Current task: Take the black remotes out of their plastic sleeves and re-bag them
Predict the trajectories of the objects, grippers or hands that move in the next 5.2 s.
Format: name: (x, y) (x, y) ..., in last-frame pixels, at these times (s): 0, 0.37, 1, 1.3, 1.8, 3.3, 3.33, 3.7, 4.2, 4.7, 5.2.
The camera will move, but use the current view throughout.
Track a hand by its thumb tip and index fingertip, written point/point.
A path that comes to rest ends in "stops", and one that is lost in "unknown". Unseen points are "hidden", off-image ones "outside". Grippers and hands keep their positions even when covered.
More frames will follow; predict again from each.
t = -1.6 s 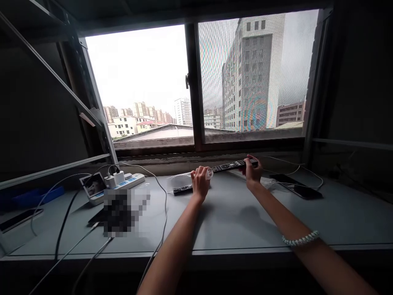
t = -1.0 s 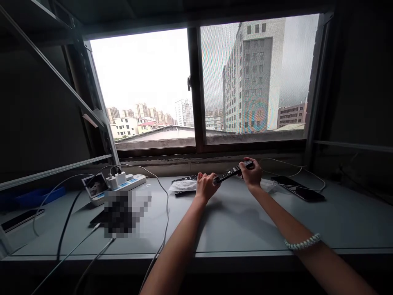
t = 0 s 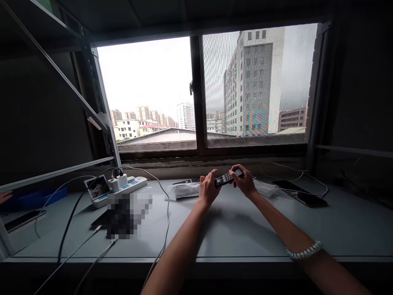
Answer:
black remote control: (221, 180) (218, 184) (222, 180) (220, 178) (218, 178) (208, 188) (208, 188) (207, 193) (208, 194) (205, 197) (205, 198)
clear plastic sleeve: (191, 189) (193, 190) (205, 184) (203, 184) (201, 185) (205, 189) (204, 190) (206, 193) (210, 192) stops
left hand: (218, 185)/(218, 172) (222, 184)/(221, 172) (219, 186)/(215, 182) (220, 185)/(212, 181) (220, 182)/(214, 179) (226, 184)/(220, 172) (226, 184)/(221, 172) (230, 187)/(222, 175) (225, 188)/(221, 182) (226, 188)/(223, 182) (227, 190)/(224, 175)
right hand: (230, 170)/(232, 172) (223, 178)/(218, 177) (239, 166)/(229, 170) (237, 167)/(226, 171) (235, 166)/(225, 173) (228, 173)/(227, 175) (227, 174)/(227, 176) (226, 176)/(229, 179) (227, 178)/(227, 180) (224, 179)/(224, 182) (223, 183)/(222, 185)

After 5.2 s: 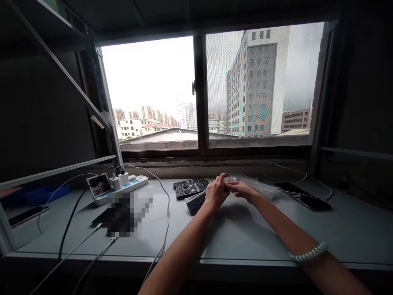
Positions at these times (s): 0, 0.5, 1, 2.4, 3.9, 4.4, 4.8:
black remote control: (205, 198) (209, 196) (213, 201) stops
clear plastic sleeve: (211, 194) (212, 194) (217, 200) stops
black remote control: (191, 193) (191, 193) (191, 193) (193, 191) (245, 171) (244, 174) (243, 174)
clear plastic sleeve: hidden (255, 186) (248, 183) (227, 174) (240, 189) (237, 191) (204, 183)
left hand: (228, 191)/(226, 176) (230, 190)/(223, 181) (238, 201)/(228, 193) (205, 189)/(201, 182) (237, 200)/(232, 185) (229, 192)/(226, 192) (211, 179)/(214, 178)
right hand: (224, 184)/(223, 186) (227, 179)/(227, 186) (244, 184)/(244, 179) (239, 178)/(233, 176) (256, 173)/(253, 175) (255, 175)/(250, 175) (253, 176)/(249, 177)

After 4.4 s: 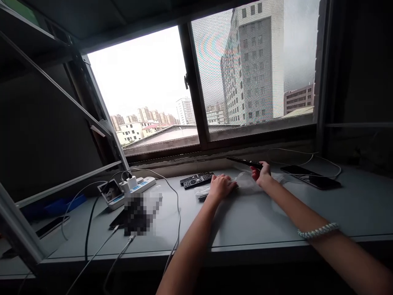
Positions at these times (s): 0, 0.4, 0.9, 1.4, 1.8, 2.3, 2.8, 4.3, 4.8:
black remote control: (247, 163) (246, 163) (243, 163) (246, 162) (246, 155) (229, 166) (232, 156) (235, 158) (233, 154)
clear plastic sleeve: (242, 180) (208, 177) (200, 184) (202, 186) (210, 184) (203, 182) stops
left hand: (234, 182)/(232, 183) (215, 172)/(218, 171) (214, 175)/(215, 167) (216, 175)/(220, 177) (224, 177)/(231, 172) (215, 176)/(220, 180) (223, 179)/(221, 180) (221, 169)/(220, 167) (215, 174)/(219, 178)
right hand: (259, 163)/(254, 163) (257, 164)/(252, 165) (256, 164)/(251, 164) (253, 162)/(246, 163) (244, 161)/(248, 154) (236, 172)/(232, 165) (244, 164)/(232, 164) (246, 165)/(233, 160) (248, 164)/(233, 162)

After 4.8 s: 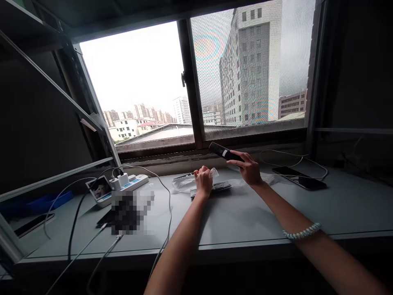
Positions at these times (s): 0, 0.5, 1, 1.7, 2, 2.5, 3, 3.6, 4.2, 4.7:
black remote control: (227, 153) (233, 156) (235, 163) (234, 162) (231, 163) (228, 169) (228, 169) (228, 168) (229, 167) (225, 168)
left hand: (209, 173)/(213, 177) (210, 172)/(210, 175) (216, 174)/(212, 168) (222, 177)/(215, 176) (219, 177)/(213, 173) (220, 181)/(215, 175) (214, 178)/(216, 161) (216, 176)/(213, 159) (214, 176)/(213, 173) (214, 173)/(214, 170)
right hand: (241, 164)/(227, 162) (242, 154)/(246, 149) (252, 155)/(248, 153) (246, 150)/(246, 147) (240, 152)/(242, 150) (229, 159)/(235, 160) (227, 163)/(232, 163) (228, 162)/(233, 161) (229, 160)/(234, 161) (225, 162)/(229, 162)

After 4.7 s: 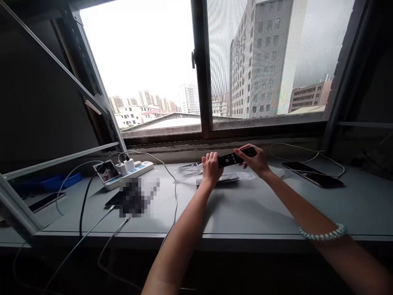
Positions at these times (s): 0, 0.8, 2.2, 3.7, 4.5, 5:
black remote control: (233, 158) (227, 163) (224, 155) (243, 150) (240, 155) (244, 148)
clear plastic sleeve: (198, 170) (199, 168) (205, 163) (216, 160) (222, 169) (223, 166)
left hand: (220, 163)/(220, 160) (227, 166)/(223, 160) (221, 163)/(218, 153) (218, 156)/(218, 158) (235, 152)/(233, 166) (233, 146)/(236, 163)
right hand: (235, 152)/(239, 153) (234, 157)/(227, 158) (245, 148)/(242, 150) (254, 141)/(253, 142) (252, 139)/(244, 140) (261, 132)/(253, 132)

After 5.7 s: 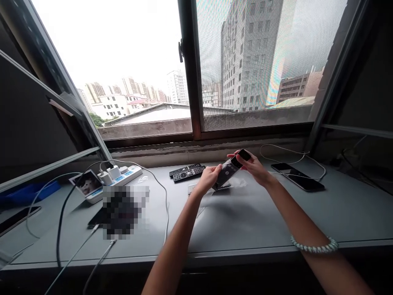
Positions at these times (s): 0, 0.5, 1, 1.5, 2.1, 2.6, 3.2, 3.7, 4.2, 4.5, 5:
black remote control: (230, 169) (229, 166) (219, 172) (215, 178) (204, 181) (200, 183) (201, 178) (214, 170) (210, 170) (211, 172) (209, 178)
clear plastic sleeve: (216, 180) (213, 177) (207, 178) (211, 180) (208, 180) (204, 181) (205, 176) (218, 169) (215, 169) (215, 171) (213, 177)
left hand: (224, 164)/(226, 177) (230, 179)/(224, 162) (226, 177)/(221, 163) (231, 178)/(226, 164) (226, 176)/(223, 163) (221, 175)/(219, 175) (221, 173)/(220, 165) (208, 174)/(208, 167) (205, 176)/(197, 162) (191, 178)/(192, 163) (190, 161)/(191, 163)
right hand: (237, 156)/(235, 156) (246, 150)/(235, 154) (237, 160)/(232, 158) (232, 164)/(229, 161) (221, 169)/(217, 163) (228, 159)/(222, 163) (220, 165)/(220, 171) (238, 159)/(234, 162) (231, 163)/(233, 165) (233, 164)/(234, 167) (227, 172)/(227, 171)

